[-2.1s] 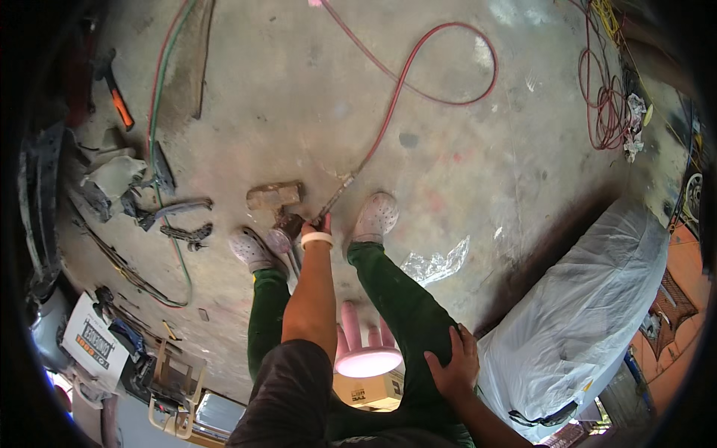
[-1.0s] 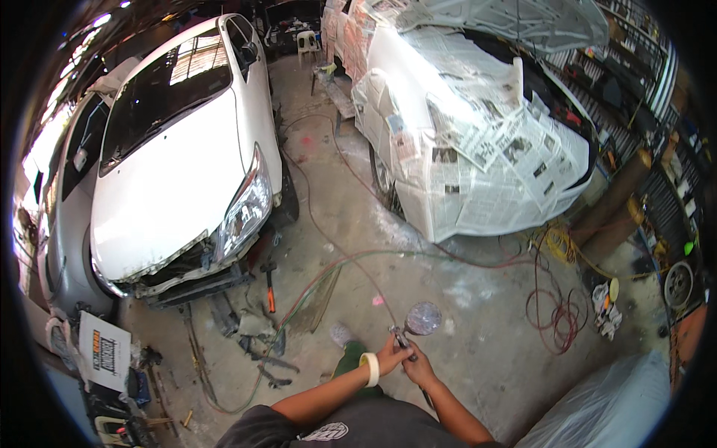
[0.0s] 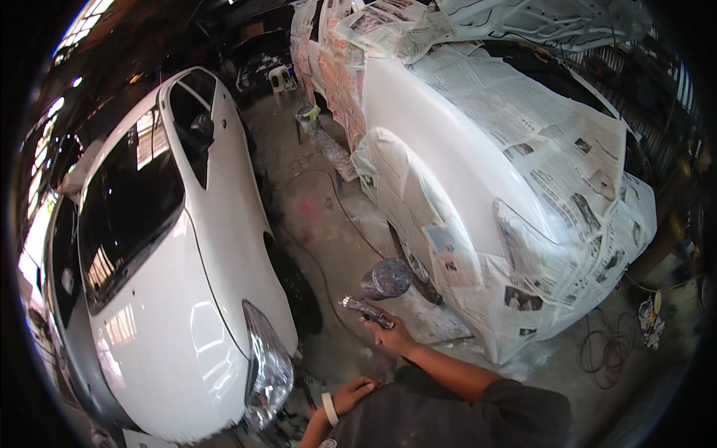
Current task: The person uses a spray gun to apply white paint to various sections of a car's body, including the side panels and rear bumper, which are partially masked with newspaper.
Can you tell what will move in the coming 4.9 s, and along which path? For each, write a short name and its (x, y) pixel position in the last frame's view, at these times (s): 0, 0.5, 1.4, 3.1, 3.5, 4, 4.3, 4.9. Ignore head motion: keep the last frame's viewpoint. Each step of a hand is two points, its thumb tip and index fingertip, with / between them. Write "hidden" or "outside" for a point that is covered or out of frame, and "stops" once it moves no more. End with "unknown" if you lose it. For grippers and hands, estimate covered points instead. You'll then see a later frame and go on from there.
metal spray gun with paint cup: (373, 300) (335, 198) (331, 119) (375, 26) (356, 28) (349, 31) (340, 34) (340, 47)
red air hose: (333, 302) (326, 293) (297, 154) (368, 262) (353, 270) (341, 272) (341, 268) (316, 267)
left hand: (371, 385)/(379, 386) (338, 285)/(349, 290) (325, 170)/(329, 171) (315, 153)/(319, 161) stops
right hand: (366, 323)/(363, 308) (327, 211)/(324, 213) (321, 127)/(324, 126) (375, 26)/(379, 36) (351, 30)/(359, 40) (344, 33)/(352, 41) (333, 36)/(341, 46) (335, 51)/(342, 59)

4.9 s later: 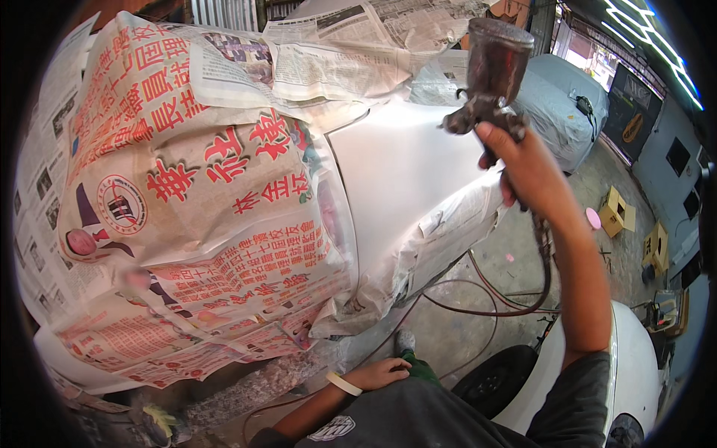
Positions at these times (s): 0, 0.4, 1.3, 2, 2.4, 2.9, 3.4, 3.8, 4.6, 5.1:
metal spray gun with paint cup: (486, 106) (394, 208) (419, 261) (400, 317) (381, 319) (386, 322) (395, 311) (460, 279) (482, 246) (428, 261)
red air hose: (529, 310) (408, 336) (412, 360) (357, 360) (450, 363) (444, 369) (378, 373) (403, 372) (429, 362) (426, 357)
left hand: (406, 374)/(409, 366) (403, 376)/(406, 369) (394, 376)/(396, 370) (392, 367)/(394, 361) (369, 380)/(370, 374) (355, 385)/(358, 380) (353, 383)/(356, 379) (353, 381)/(357, 378) (355, 381)/(359, 376) (358, 380)/(362, 376)
right hand: (482, 124)/(479, 139) (376, 277)/(398, 251) (405, 309)/(419, 289) (386, 341)/(395, 324) (364, 340)/(377, 327) (366, 341)/(382, 330) (379, 337)/(392, 329) (431, 301)/(443, 298) (460, 273)/(474, 273) (420, 300)/(435, 294)

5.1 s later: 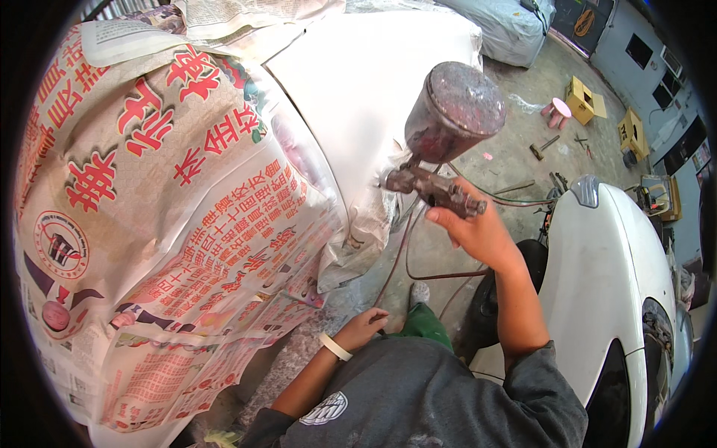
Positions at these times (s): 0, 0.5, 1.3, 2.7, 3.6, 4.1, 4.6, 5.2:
metal spray gun with paint cup: (423, 168) (477, 104) (485, 66) (477, 6) outside outside outside outside
red air hose: (448, 276) (465, 261) (470, 248) (488, 242) (523, 170) (540, 143) (551, 139) (537, 102)
left hand: (385, 321)/(387, 315) (384, 323)/(386, 316) (385, 321)/(387, 314) (403, 307)/(404, 294) (467, 264)/(469, 256) (483, 255)/(485, 251) (482, 244)/(481, 245) (479, 200)/(479, 205)
right hand: (429, 213)/(441, 203) (464, 141)/(475, 142) (472, 94)/(480, 100) (481, 30)/(470, 48) outside outside outside outside

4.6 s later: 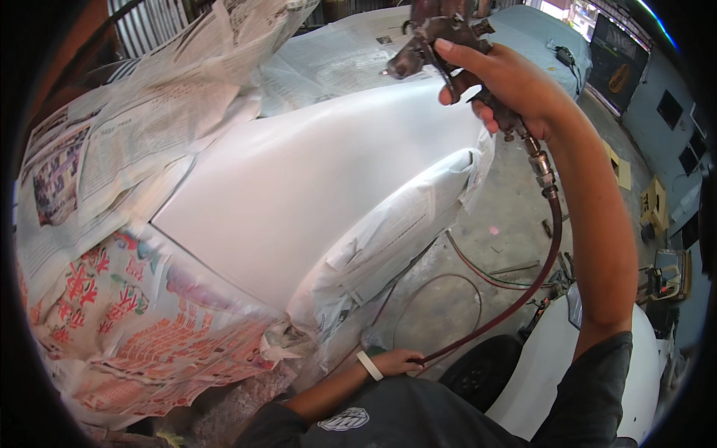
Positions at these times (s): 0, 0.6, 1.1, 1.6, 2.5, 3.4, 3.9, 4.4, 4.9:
metal spray gun with paint cup: (444, 36) (458, 39) (517, 56) (527, 68) (534, 106) (531, 137) (523, 145) (516, 151) (466, 187)
red air hose: (519, 302) (525, 235) (543, 199) (536, 186) (529, 226) (509, 242) (510, 257) (499, 265) (470, 297)
left hand: (421, 367)/(425, 365) (429, 325)/(432, 327) (469, 285)/(467, 287) (484, 271)/(480, 274) (448, 299)/(442, 300) (430, 317)/(422, 316) (429, 320)/(424, 319) (422, 327)/(419, 325) (407, 346)/(406, 342)
right hand: (440, 50)/(450, 75) (461, 50)/(468, 66) (514, 62)/(515, 71) (519, 73)/(520, 79) (530, 116)/(528, 124) (525, 142)/(522, 149) (520, 153)/(516, 158) (511, 162)/(511, 168) (473, 220)/(479, 209)

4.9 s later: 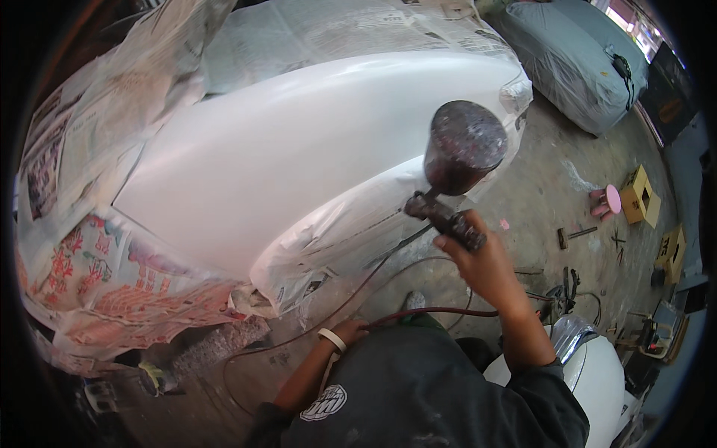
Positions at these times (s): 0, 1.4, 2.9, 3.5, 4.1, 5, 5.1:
metal spray gun with paint cup: (441, 197) (368, 211) (327, 164) (565, 102) (582, 169) (555, 54) (555, 55)
red air hose: (431, 310) (398, 309) (403, 303) (520, 230) (522, 246) (569, 142) (569, 143)
left hand: (367, 333)/(368, 327) (359, 336)/(359, 331) (358, 336)/(360, 330) (427, 281)/(426, 282) (440, 269)/(430, 270) (533, 212)/(526, 221) (534, 211)/(527, 221)
right hand: (437, 242)/(452, 227) (379, 272)/(396, 246) (344, 242)/(365, 214) (560, 116)/(560, 121) (580, 177)/(574, 179) (564, 70)/(559, 71) (564, 70)/(559, 71)

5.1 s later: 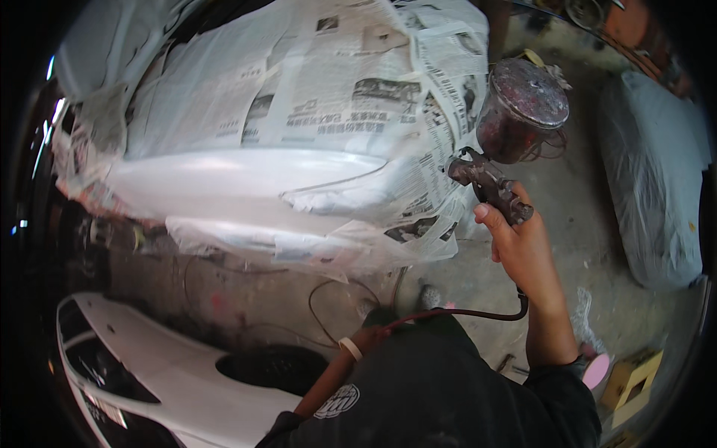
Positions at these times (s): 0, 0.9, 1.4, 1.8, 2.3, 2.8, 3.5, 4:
metal spray gun with paint cup: (494, 162) (433, 84) (454, 167) (425, 289) (401, 286) (310, 307) (198, 338) (156, 305)
red air hose: (465, 312) (488, 300) (438, 300) (391, 313) (371, 323) (329, 329) (224, 331) (173, 322)
left hand: (389, 333)/(383, 333) (393, 330)/(389, 329) (382, 329)/(378, 327) (381, 317)/(376, 319) (366, 325)/(357, 323) (327, 325)/(324, 325) (242, 324)/(242, 320) (199, 317)/(199, 313)
right hand: (477, 208)/(485, 200) (431, 98)/(432, 125) (458, 229)/(442, 206) (436, 321)/(431, 304) (416, 318)/(402, 297) (329, 335)/(317, 317) (208, 355)/(203, 342) (162, 317)/(160, 310)

